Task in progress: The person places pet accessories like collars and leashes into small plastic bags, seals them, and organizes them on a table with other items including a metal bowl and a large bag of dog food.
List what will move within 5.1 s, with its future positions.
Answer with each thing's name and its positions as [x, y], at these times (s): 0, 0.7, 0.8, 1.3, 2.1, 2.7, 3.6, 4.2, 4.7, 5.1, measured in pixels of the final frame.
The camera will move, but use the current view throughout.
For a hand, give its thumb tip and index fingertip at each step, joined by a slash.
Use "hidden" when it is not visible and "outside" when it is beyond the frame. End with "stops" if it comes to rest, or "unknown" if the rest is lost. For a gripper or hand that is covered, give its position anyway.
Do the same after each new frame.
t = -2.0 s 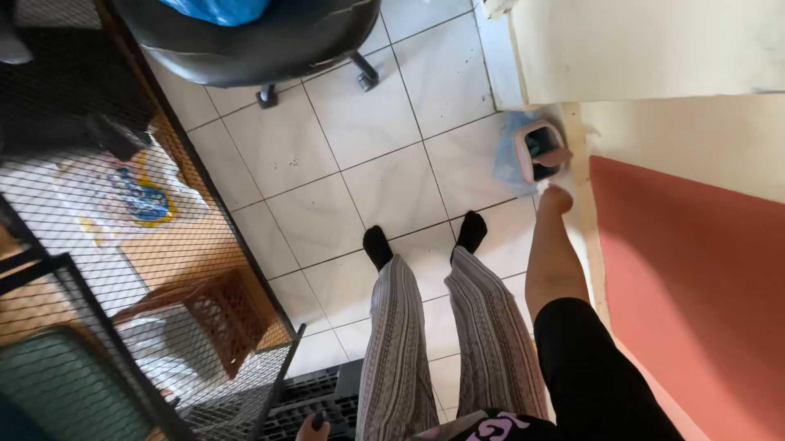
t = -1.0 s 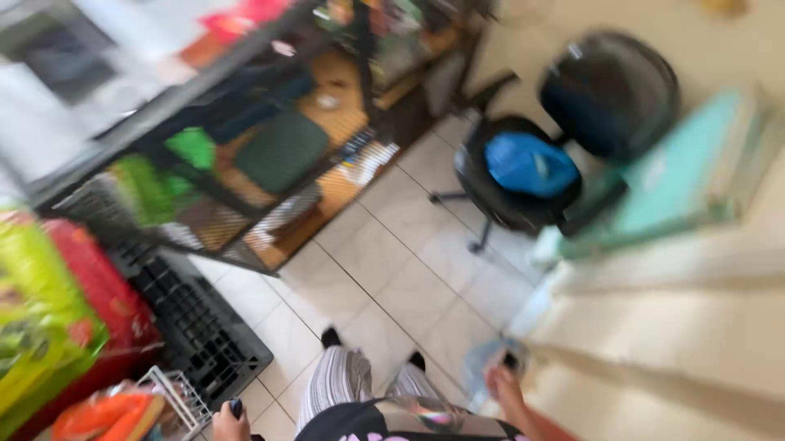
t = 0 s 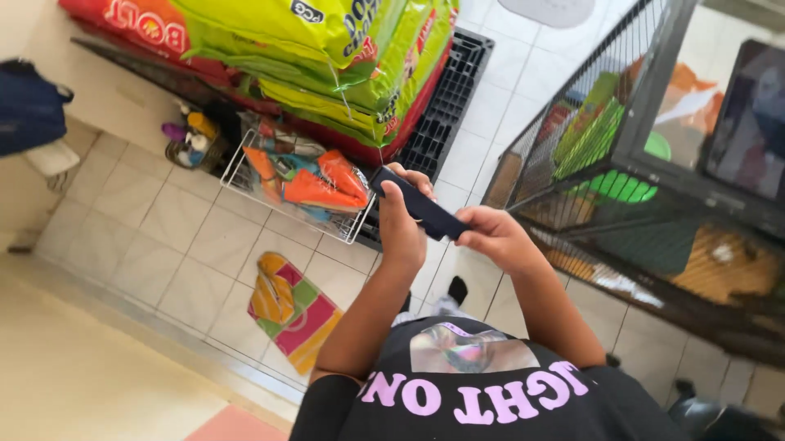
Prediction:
navy blue pet collar: [420, 207] [437, 186] [412, 186] [343, 143] outside outside outside outside outside outside
left hand: [383, 184]/[404, 172] [393, 172]/[420, 168] [368, 168]/[388, 155] [287, 131]/[310, 112] outside outside outside outside outside outside
right hand: [461, 239]/[455, 228] [458, 190]/[469, 187] [433, 193]/[453, 190] [375, 156]/[377, 154] outside outside outside outside outside outside

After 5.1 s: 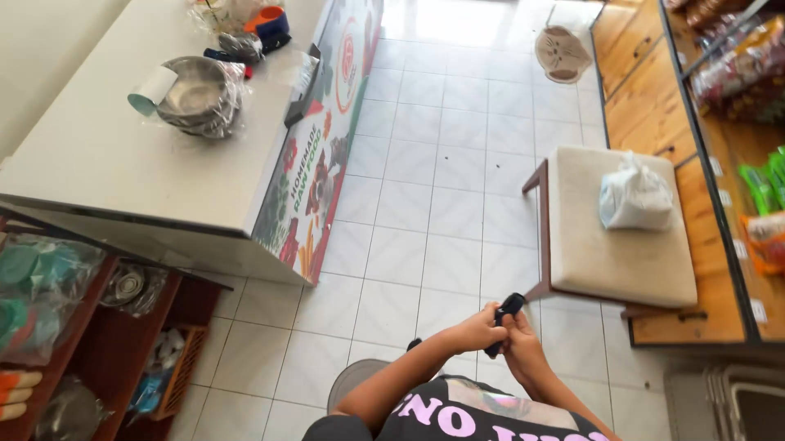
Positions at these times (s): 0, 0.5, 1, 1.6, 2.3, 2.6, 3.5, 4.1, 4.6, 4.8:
navy blue pet collar: [504, 320] [470, 149] [399, 38] outside outside outside outside stops
left hand: [507, 331]/[507, 313] [471, 160]/[458, 148] [399, 48]/[389, 45] outside outside outside outside outside outside outside
right hand: [504, 315]/[495, 307] [476, 153]/[469, 154] [405, 33]/[398, 36] outside outside outside outside outside outside outside

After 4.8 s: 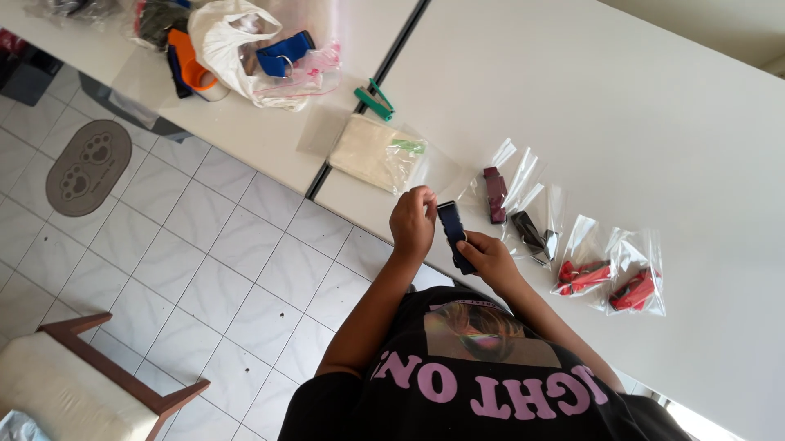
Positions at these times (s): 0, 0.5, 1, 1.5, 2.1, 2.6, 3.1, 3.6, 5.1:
navy blue pet collar: [456, 236] [475, 244] [488, 257] [488, 234] [489, 209] [486, 197] [488, 190] [450, 195] [440, 182]
small clear plastic bag: [439, 179] [445, 200] [471, 216] [485, 206] [482, 196] [478, 191] [483, 187] [446, 191] [437, 180]
left hand: [431, 202]/[429, 194] [457, 226]/[439, 216] [469, 226]/[471, 224] [491, 241]/[500, 229] [470, 236]/[479, 221] [485, 253]/[496, 234] [490, 250]/[506, 229] [474, 235]/[487, 213] [431, 189]/[421, 163]
right hand: [461, 241]/[452, 245] [481, 248]/[474, 253] [493, 266]/[494, 266] [494, 249]/[488, 254] [488, 232]/[482, 225] [483, 233]/[481, 221] [492, 220]/[487, 217] [475, 226]/[460, 216] [456, 219]/[447, 212]

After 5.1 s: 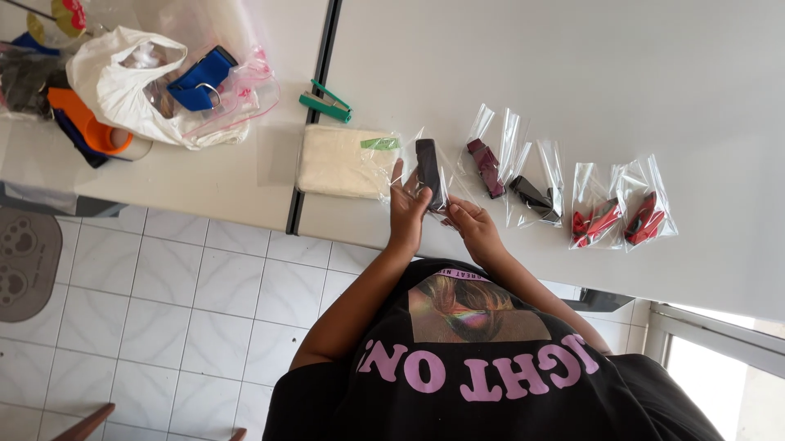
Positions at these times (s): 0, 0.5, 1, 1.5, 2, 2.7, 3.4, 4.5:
navy blue pet collar: [428, 174] [429, 175] [441, 180] [461, 182] [465, 188] [459, 186] [464, 185] [467, 188]
small clear plastic bag: [424, 173] [432, 176] [442, 181] [469, 185] [473, 189] [470, 189] stops
left hand: [426, 188]/[402, 161] [428, 193]/[406, 165] [438, 200]/[420, 171] [461, 207]/[440, 176] [470, 210]/[473, 185] [478, 213]/[466, 180] [481, 217]/[463, 179] [457, 208]/[445, 183]
right hand: [455, 207]/[442, 201] [446, 217]/[440, 201] [460, 226]/[453, 206] [481, 233]/[474, 210] [482, 236]/[475, 212] [485, 242]/[484, 208] [493, 225]/[481, 216] [498, 223]/[481, 205]

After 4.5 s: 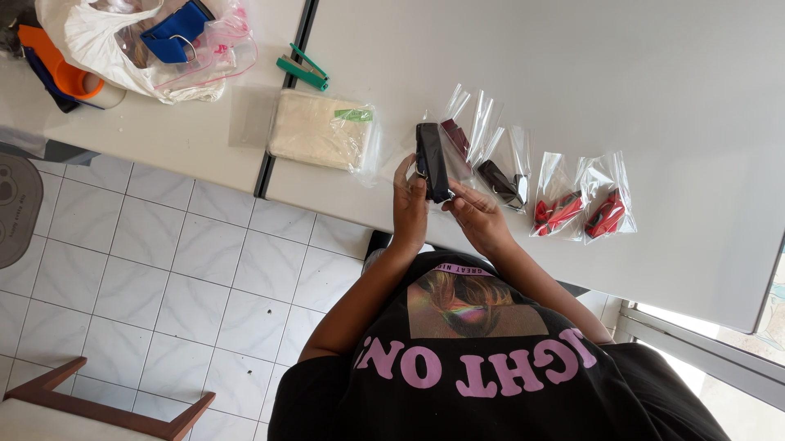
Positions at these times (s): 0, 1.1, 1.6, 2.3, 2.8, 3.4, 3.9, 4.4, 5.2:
navy blue pet collar: [432, 163] [409, 148] [385, 118] [366, 94] [470, 174] [552, 204] [514, 203] [513, 203] [527, 230]
small clear plastic bag: [429, 163] [411, 148] [386, 121] [379, 97] [490, 161] [560, 189] [517, 187] [520, 191] [536, 224]
left hand: [419, 181]/[412, 157] [405, 168]/[392, 146] [380, 141]/[369, 122] [367, 126]/[369, 100] [357, 167]/[434, 126] [500, 192]/[510, 181] [479, 184]/[490, 177] [474, 185]/[487, 168] [531, 191]/[537, 189]
right hand: [459, 200]/[446, 182] [425, 193]/[424, 175] [398, 173]/[392, 162] [425, 159]/[418, 154] [563, 167]/[556, 166] [619, 157]/[644, 127] [568, 165]/[542, 160] [575, 177]/[540, 172] [537, 226]/[535, 212]

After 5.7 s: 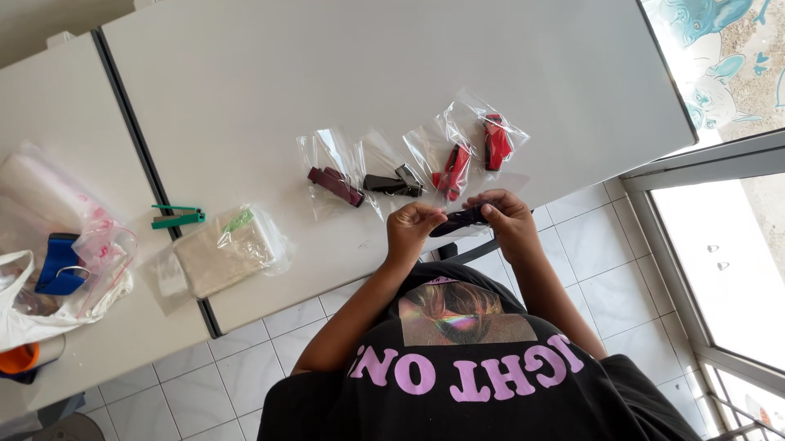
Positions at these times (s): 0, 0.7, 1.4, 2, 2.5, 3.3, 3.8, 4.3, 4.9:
navy blue pet collar: [460, 220] [471, 207] [472, 190] [462, 138] [457, 145] hidden hidden hidden hidden
small clear plastic bag: [467, 214] [477, 202] [471, 181] [453, 134] [453, 142] hidden hidden hidden hidden
left hand: [443, 219]/[439, 211] [441, 211]/[443, 201] [426, 207]/[420, 201] [376, 275]/[376, 272] [319, 345]/[321, 341] [148, 399]/[143, 395] outside outside outside
right hand: [484, 210]/[480, 203] [502, 189]/[496, 184] [502, 164]/[496, 160] [453, 105]/[454, 67] [415, 134]/[407, 111] [194, 330]/[179, 338] [82, 413]/[67, 419] outside outside

